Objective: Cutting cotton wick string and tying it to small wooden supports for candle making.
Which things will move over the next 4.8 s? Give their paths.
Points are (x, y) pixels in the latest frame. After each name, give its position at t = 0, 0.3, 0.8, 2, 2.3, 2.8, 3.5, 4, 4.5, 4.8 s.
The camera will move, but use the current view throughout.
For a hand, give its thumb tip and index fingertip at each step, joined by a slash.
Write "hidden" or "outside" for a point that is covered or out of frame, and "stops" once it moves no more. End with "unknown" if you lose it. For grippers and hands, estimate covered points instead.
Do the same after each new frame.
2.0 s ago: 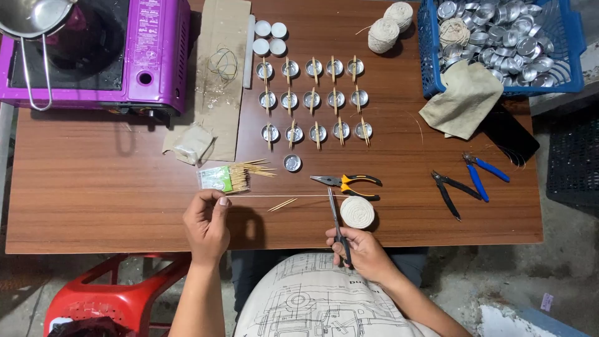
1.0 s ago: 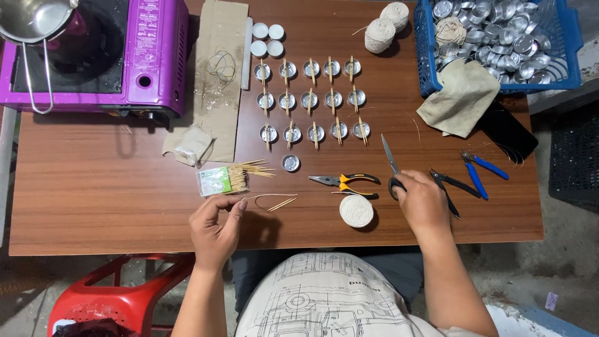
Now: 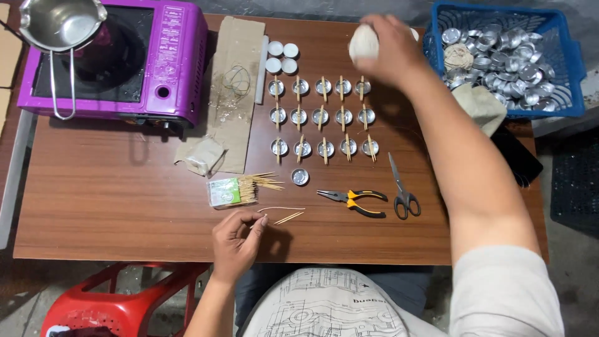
ball of cotton string: (364, 45) (352, 43) (359, 46) stops
length of cotton wick: (280, 208) (275, 204) (296, 210) (337, 222) (347, 215) (347, 217) (335, 214) (340, 206) (337, 210) (332, 213)
pair of wooden toothpicks: (289, 217) (289, 217) hidden (299, 217) (318, 213) (317, 212) (321, 213) stops
left hand: (264, 219)/(264, 220) (260, 221)/(259, 222) (298, 223)/(298, 219) (291, 223)/(288, 220) (313, 218)/(314, 201) (318, 216)/(319, 214) (319, 219)/(325, 213) (324, 222)/(328, 216) stops
right hand: (360, 62)/(363, 22) (341, 56)/(352, 27) (305, 224)/(290, 213) (341, 226)/(337, 227) (351, 211)/(343, 208) (340, 220)/(335, 211) (326, 213)/(323, 211) (345, 208)/(339, 204) (339, 209)/(337, 209) (336, 212)/(333, 212)

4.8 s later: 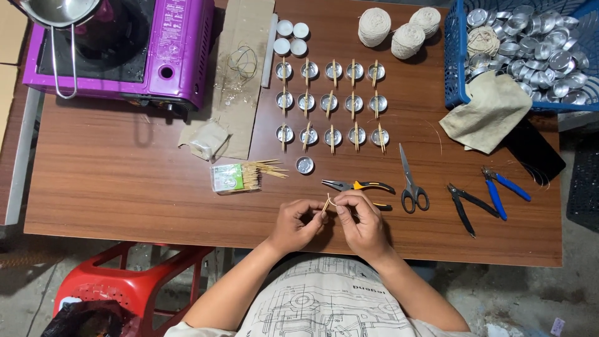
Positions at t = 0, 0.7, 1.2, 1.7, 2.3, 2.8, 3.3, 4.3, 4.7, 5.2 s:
length of cotton wick: (335, 204) (335, 205) (333, 208) (334, 210) (328, 211) (332, 207) (332, 208) (334, 213) (333, 210) (352, 228)
right hand: (339, 204)/(337, 204) (338, 207)/(335, 191) (333, 207)/(321, 196) (329, 206)/(319, 202) (332, 209)/(333, 215) (332, 209)/(327, 207) (330, 207)/(325, 208) (332, 205)/(327, 207) (332, 204)/(329, 207) (398, 184)/(396, 179)

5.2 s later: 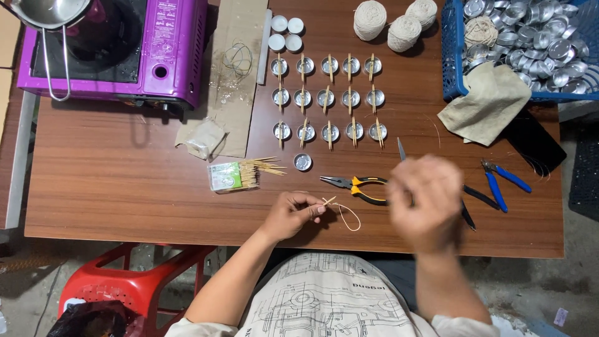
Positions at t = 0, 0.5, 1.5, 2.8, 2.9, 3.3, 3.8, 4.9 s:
pair of wooden toothpicks: (328, 202) (326, 203) (329, 197) (318, 189) (318, 189) (318, 187) (309, 186) (309, 188)
thin copper wire: (539, 168) (535, 168) (448, 185) (460, 190) (460, 190) (447, 190) (483, 178) (483, 178)
left hand: (326, 209)/(327, 205) (324, 211)/(324, 208) (326, 204)/(329, 200) (318, 195)/(321, 196) (318, 196)/(320, 196) (317, 194)/(320, 195) (309, 195)/(315, 195) (311, 196)/(316, 197)
right hand: (394, 177)/(392, 173) (435, 125)/(436, 127) (359, 215)/(358, 210) (353, 219)/(352, 220) (354, 218)/(353, 219) (374, 195)/(370, 188) (424, 216)/(444, 178) (450, 192)/(483, 162)

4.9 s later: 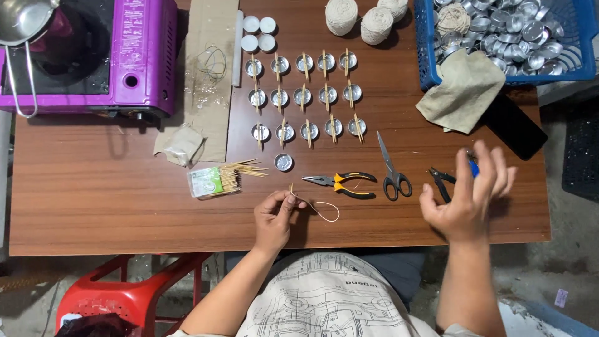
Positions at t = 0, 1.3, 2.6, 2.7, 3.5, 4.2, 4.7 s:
black-handled scissors: (392, 171) (398, 198) (363, 239) (363, 237) (329, 232) (325, 237) (323, 238)
right hand: (430, 185)/(459, 153) (410, 218)/(411, 196) (367, 254)/(355, 240) (365, 255)/(355, 238) (333, 250)/(323, 240) (324, 253)/(317, 241) (322, 254)/(315, 242)

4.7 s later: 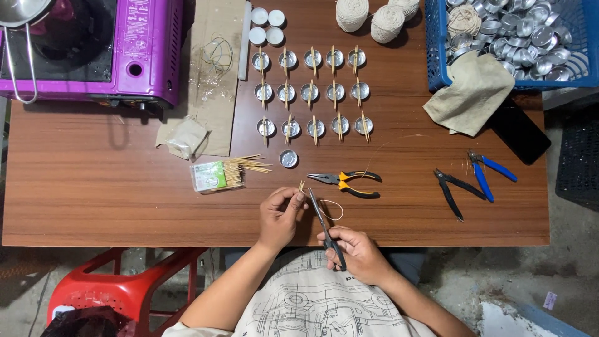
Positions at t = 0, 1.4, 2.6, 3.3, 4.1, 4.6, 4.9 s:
black-handled scissors: (328, 236) (415, 201) (409, 201) stops
length of cotton wick: (333, 216) (331, 216) (322, 204) (331, 216) stops
pair of wooden toothpicks: (301, 188) (294, 186) (314, 200) (309, 198) (305, 192) (297, 193) (290, 194)
left hand: (302, 195)/(305, 196) (297, 194)/(301, 198) (314, 203)/(317, 208) (301, 202)/(305, 199) (307, 200)/(310, 199) (296, 200)/(295, 197) (289, 201)/(289, 198)
right hand: (325, 251)/(318, 239) (404, 219)/(418, 197) (319, 211)/(317, 211) (348, 205)/(338, 201) (335, 208)/(336, 208) (333, 196)/(330, 193) (357, 193)/(353, 192)

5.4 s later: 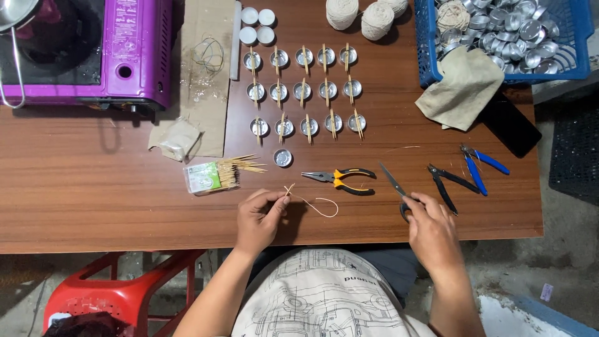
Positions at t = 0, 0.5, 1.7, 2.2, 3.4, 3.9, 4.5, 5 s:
black-handled scissors: (403, 196) (423, 212) (320, 236) (322, 244) (407, 200) stops
pair of wooden toothpicks: (288, 191) (285, 192) (287, 196) (274, 191) (289, 192) stops
left hand: (287, 197)/(288, 194) (284, 200)/(286, 197) (284, 204)/(285, 200) (273, 199)/(274, 195) (289, 198)/(289, 195) stops
right hand: (410, 218)/(405, 199) (422, 234)/(426, 203) (327, 252)/(313, 244) (323, 262)/(315, 251) (337, 196)/(337, 196) (322, 187)/(327, 192) (332, 198)/(327, 193) (354, 211)/(348, 205)

